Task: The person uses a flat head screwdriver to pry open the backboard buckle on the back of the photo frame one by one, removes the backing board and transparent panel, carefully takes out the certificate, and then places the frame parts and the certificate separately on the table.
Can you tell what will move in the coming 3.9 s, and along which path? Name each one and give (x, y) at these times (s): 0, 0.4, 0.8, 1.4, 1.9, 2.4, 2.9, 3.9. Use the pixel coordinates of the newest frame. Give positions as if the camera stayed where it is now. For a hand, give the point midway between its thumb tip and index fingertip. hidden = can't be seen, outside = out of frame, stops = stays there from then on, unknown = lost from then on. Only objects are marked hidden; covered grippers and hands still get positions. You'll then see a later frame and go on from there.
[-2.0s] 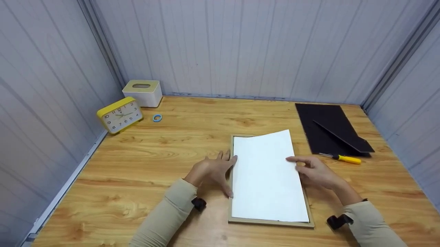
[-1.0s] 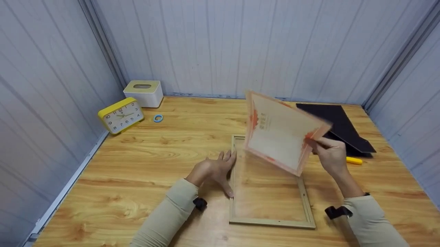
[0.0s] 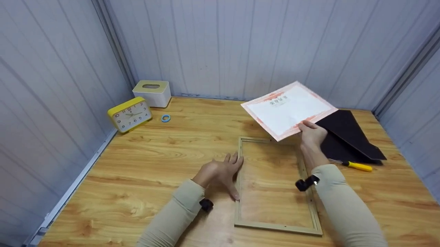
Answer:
white certificate with red border: (289, 110) (285, 107) (272, 116) (269, 118) stops
right hand: (298, 120) (287, 120) (280, 122) (272, 129) (268, 132) (268, 133) (269, 132) (295, 167)

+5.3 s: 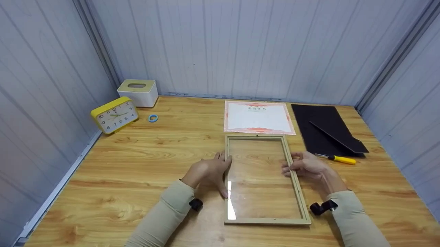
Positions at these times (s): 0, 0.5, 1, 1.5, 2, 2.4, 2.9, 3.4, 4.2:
transparent panel: (262, 178) (262, 177) (261, 178) (261, 176) (260, 175) (257, 175) (252, 168) (239, 153) (195, 117)

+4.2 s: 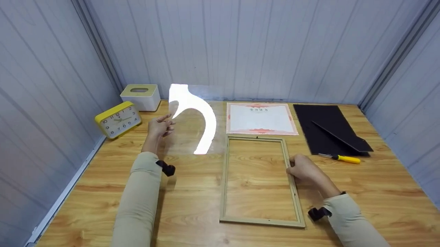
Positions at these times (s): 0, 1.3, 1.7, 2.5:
left hand: (169, 117) (180, 122) (181, 123) (184, 120)

